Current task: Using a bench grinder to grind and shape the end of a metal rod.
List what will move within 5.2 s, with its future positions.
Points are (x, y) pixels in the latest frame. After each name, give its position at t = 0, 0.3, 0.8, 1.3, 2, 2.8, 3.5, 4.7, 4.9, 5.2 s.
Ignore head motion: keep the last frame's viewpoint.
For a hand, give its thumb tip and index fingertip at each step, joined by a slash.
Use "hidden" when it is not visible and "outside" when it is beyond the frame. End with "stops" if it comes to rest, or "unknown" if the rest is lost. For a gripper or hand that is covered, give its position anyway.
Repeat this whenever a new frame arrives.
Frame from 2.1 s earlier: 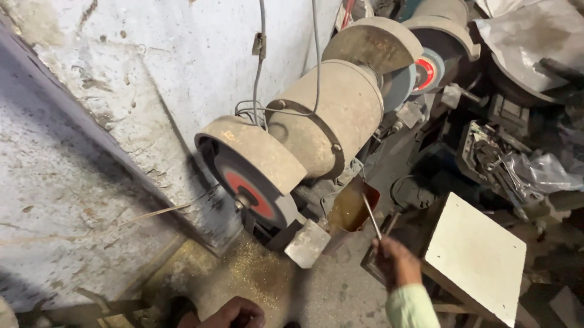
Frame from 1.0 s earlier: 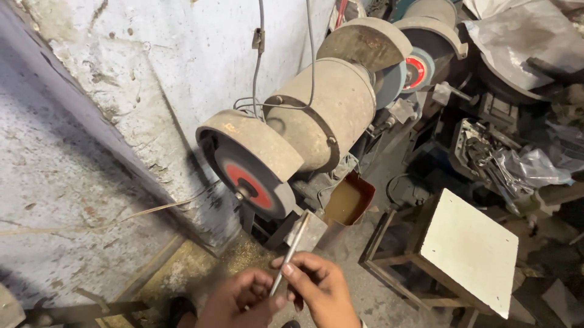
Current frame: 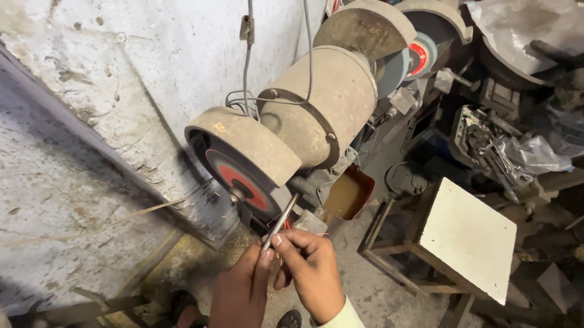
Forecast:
thin metal rod: (278, 227) (278, 227) (279, 230) (279, 235) (282, 250) (280, 228) (281, 227) (277, 233) (279, 232) (283, 228)
left hand: (268, 254)/(268, 249) (269, 252)/(269, 240) (270, 257)/(270, 240) (270, 264)/(271, 258) (276, 278)/(272, 272) (271, 251)/(269, 246) (269, 254)/(268, 244) (268, 257)/(265, 254) (269, 256)/(266, 248) (272, 252)/(266, 244)
right hand: (278, 239)/(266, 246) (278, 238)/(266, 243) (277, 242)/(269, 253) (278, 247)/(270, 256) (284, 261)/(269, 260) (281, 242)/(269, 244) (279, 241)/(267, 244) (273, 246)/(267, 256) (275, 245)/(267, 253) (279, 242)/(268, 246)

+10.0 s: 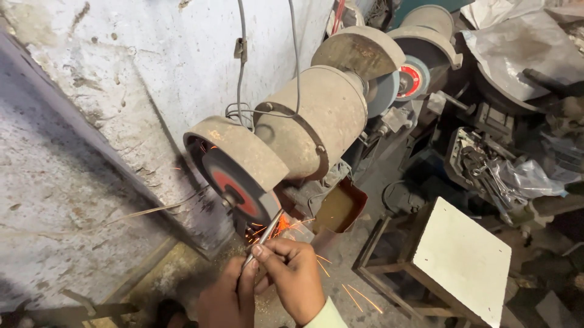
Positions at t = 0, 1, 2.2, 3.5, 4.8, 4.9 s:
left hand: (252, 265)/(250, 261) (255, 257)/(255, 256) (255, 257)/(253, 249) (251, 266)/(251, 256) (253, 259)/(254, 245) (253, 260)/(253, 246)

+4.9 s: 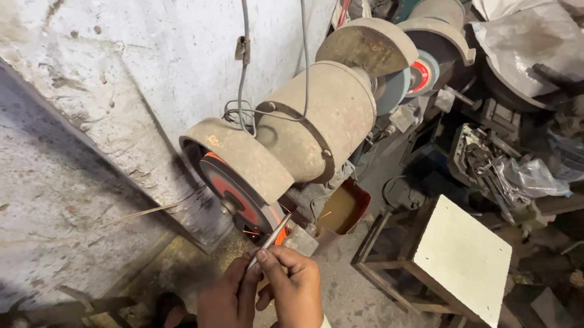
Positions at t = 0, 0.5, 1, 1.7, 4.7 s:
thin metal rod: (269, 241) (264, 247) (270, 243) (265, 264) (279, 277)
left hand: (255, 268)/(255, 253) (253, 273)/(253, 261) (258, 266)/(254, 251) (261, 281)/(263, 276) (254, 321)/(262, 314)
right hand: (263, 254)/(252, 257) (260, 259)/(251, 267) (263, 255)/(253, 261) (270, 268)/(255, 264) (273, 296)/(265, 290)

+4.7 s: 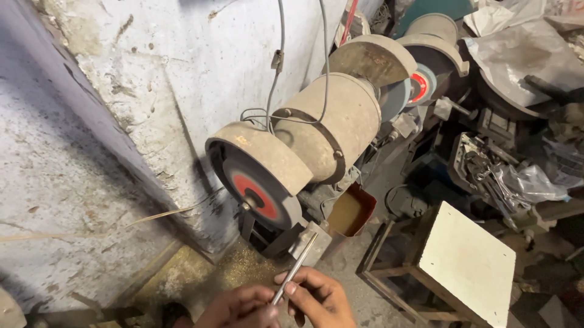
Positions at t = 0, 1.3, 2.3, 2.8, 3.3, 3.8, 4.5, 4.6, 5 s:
thin metal rod: (294, 270) (287, 240) (284, 242) (281, 244) (286, 242) (280, 245) (283, 241) (283, 240) (278, 247)
left hand: (272, 312)/(278, 306) (273, 268)/(273, 250) (272, 268)/(271, 265) (268, 271)/(270, 277) (272, 267)/(270, 256) (269, 271)/(268, 260) (271, 266)/(267, 251) (270, 266)/(266, 253) (265, 273)/(262, 260)
right hand: (290, 286)/(282, 282) (283, 253)/(270, 256) (280, 253)/(267, 259) (279, 253)/(267, 262) (280, 252)/(269, 259) (278, 252)/(270, 265) (279, 250)/(269, 261) (279, 250)/(268, 260) (274, 256)/(269, 271)

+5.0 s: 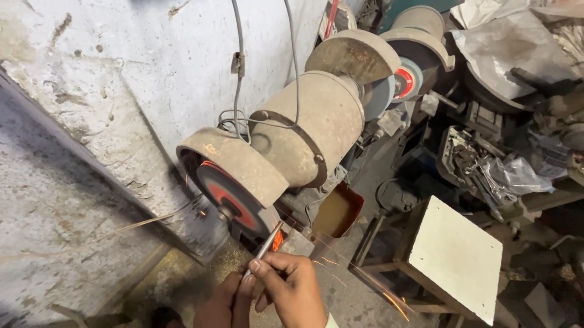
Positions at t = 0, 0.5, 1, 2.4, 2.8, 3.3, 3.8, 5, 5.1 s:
thin metal rod: (262, 251) (260, 252) (254, 268) (265, 245) (263, 248) stops
left hand: (250, 278)/(248, 264) (247, 281)/(248, 276) (253, 281)/(251, 285) (250, 276)/(255, 266) (252, 276)/(253, 268) (249, 280)/(251, 269) (251, 278)/(252, 262) (248, 282)/(247, 267) (249, 282)/(246, 267)
right hand: (256, 262)/(251, 277) (255, 266)/(251, 281) (256, 273)/(248, 276) (261, 260)/(249, 263) (260, 262)/(248, 265) (258, 264)/(247, 268) (260, 260)/(249, 265) (258, 264)/(247, 269) (258, 264)/(247, 270)

